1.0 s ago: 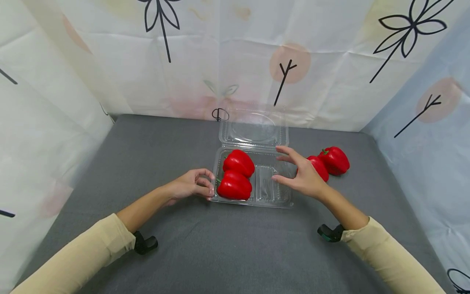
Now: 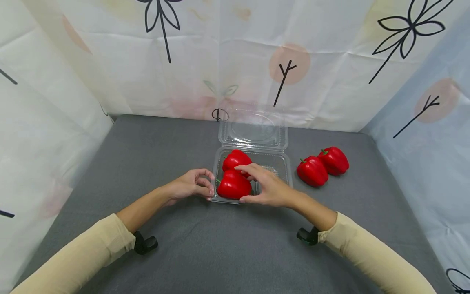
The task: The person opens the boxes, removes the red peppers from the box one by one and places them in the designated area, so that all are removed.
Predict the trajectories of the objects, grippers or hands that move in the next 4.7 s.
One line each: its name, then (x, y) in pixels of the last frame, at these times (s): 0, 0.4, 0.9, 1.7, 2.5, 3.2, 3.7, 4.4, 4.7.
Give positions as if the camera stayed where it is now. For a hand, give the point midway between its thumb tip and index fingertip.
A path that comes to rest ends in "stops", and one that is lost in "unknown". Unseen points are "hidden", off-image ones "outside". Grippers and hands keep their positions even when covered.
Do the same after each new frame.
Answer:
red bell pepper: (234, 186) (235, 186) (236, 186) (239, 185) (250, 181) (301, 171) (331, 176) (348, 180) (353, 183)
right hand: (237, 185) (237, 185) (237, 186) (241, 184) (254, 179) (307, 170) (336, 175) (355, 180) (362, 183)

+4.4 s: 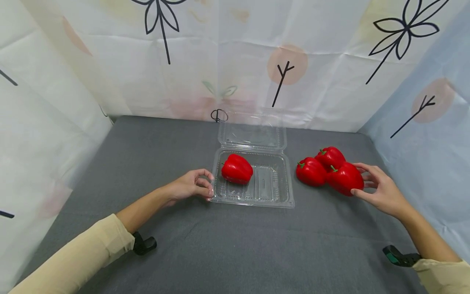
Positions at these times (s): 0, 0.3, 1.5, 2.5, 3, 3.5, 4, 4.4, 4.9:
right hand: (353, 179) (359, 182) (354, 173) (298, 160) (281, 160) (267, 158) (253, 164) (245, 169) (238, 169)

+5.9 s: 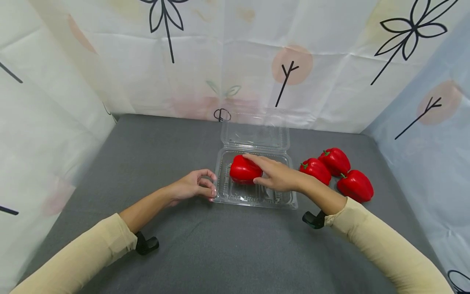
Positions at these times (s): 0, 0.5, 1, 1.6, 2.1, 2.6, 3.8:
red bell pepper: (246, 170) (269, 167) (298, 164) (324, 179) (335, 189) (336, 196) (337, 198)
right hand: (248, 169) (272, 167) (302, 164) (329, 181) (341, 192) (343, 199) (345, 201)

